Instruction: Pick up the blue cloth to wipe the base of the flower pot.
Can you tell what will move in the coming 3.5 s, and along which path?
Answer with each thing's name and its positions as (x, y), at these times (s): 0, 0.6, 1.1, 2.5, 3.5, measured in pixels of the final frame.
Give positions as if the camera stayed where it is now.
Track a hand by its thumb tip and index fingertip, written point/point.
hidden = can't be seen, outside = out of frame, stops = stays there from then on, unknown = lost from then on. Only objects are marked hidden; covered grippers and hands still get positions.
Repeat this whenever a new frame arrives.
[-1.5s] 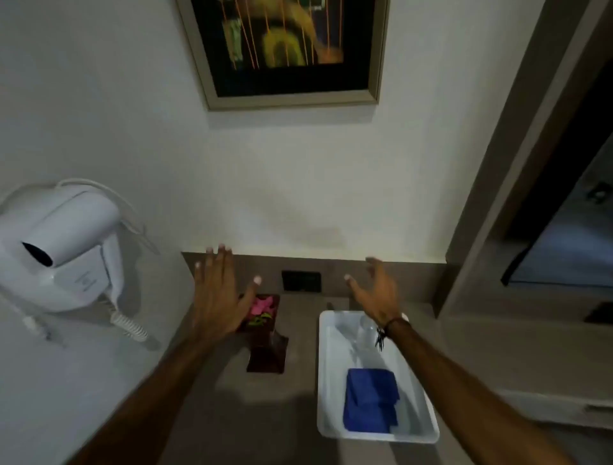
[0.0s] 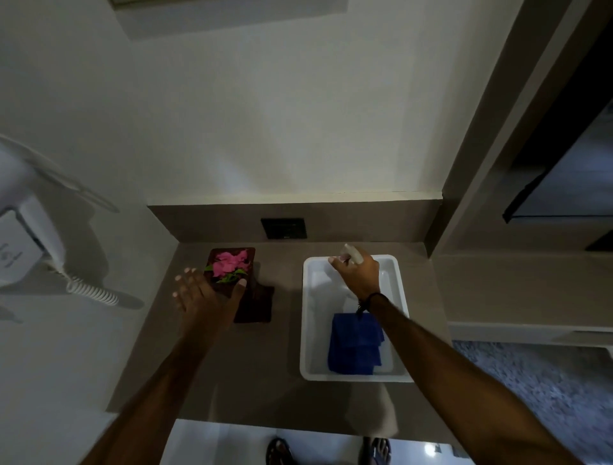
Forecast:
blue cloth: (354, 343) (351, 346) (275, 275) (279, 295) (259, 289)
left hand: (242, 288)/(193, 274) (241, 283)/(194, 273) (242, 283)/(197, 269) (241, 283)/(197, 267) (242, 290)/(208, 270)
right hand: (332, 258)/(341, 255) (344, 343)/(362, 329) (277, 286)/(278, 279) (266, 319)/(272, 291) (260, 299)/(259, 289)

